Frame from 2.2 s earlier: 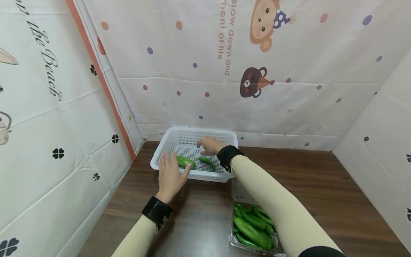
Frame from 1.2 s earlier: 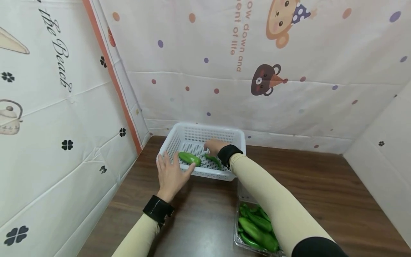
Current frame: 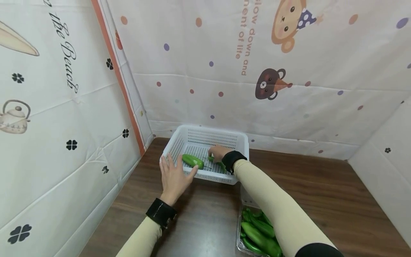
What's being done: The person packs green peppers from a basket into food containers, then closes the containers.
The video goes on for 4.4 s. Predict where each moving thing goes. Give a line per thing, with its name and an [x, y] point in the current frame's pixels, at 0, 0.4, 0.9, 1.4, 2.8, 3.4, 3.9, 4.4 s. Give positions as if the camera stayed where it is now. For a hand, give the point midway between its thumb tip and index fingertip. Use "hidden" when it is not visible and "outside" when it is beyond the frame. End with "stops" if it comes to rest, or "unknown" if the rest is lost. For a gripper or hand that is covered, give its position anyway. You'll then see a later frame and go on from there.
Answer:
thin curved green pepper: [218, 163] [219, 160] [219, 158] [220, 156] [222, 156] [233, 164] [239, 171] [251, 184]
left hand: [190, 163] [191, 162] [195, 162] [202, 162] [221, 174] [230, 181] [236, 189] [240, 198]
right hand: [212, 161] [212, 159] [212, 157] [212, 155] [215, 160] [225, 167] [234, 173] [245, 187]

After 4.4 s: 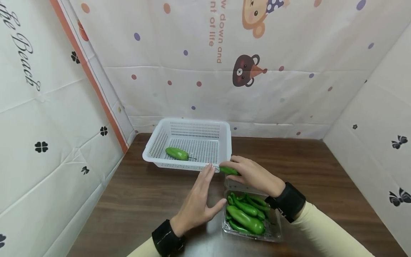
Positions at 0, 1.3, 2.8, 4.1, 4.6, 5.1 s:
thin curved green pepper: [231, 171] [242, 205] [244, 207] [243, 203] [246, 210] [246, 210]
right hand: [226, 174] [236, 210] [245, 227] [242, 213] [221, 183] [201, 156]

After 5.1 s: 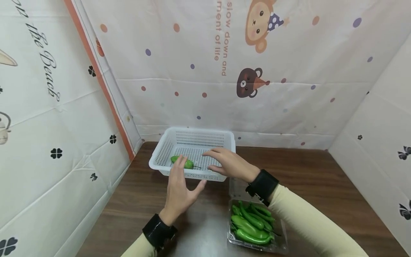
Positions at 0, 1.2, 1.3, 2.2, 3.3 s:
left hand: [196, 170] [172, 158] [172, 158] [170, 162] [171, 163]
right hand: [206, 163] [182, 155] [182, 155] [177, 163] [180, 164]

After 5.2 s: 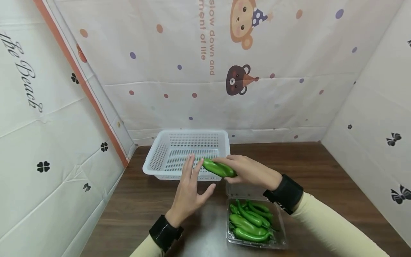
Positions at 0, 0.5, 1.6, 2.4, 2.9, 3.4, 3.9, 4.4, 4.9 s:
thick green pepper: [219, 168] [236, 180] [253, 203] [258, 206] stops
left hand: [209, 173] [211, 175] [241, 221] [232, 199] [229, 193] [233, 192] [234, 188] [233, 194] [232, 207]
right hand: [221, 171] [239, 185] [259, 211] [267, 197] [279, 195] [278, 194] [284, 192] [286, 202] [288, 208]

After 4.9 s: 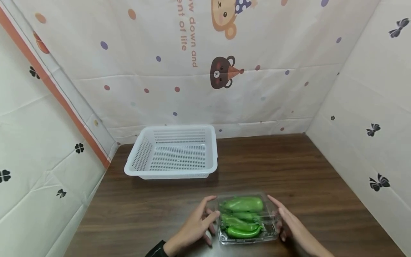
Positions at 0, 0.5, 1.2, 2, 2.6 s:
left hand: [219, 206] [217, 215] [220, 223] stops
right hand: [276, 203] [276, 221] [275, 226] stops

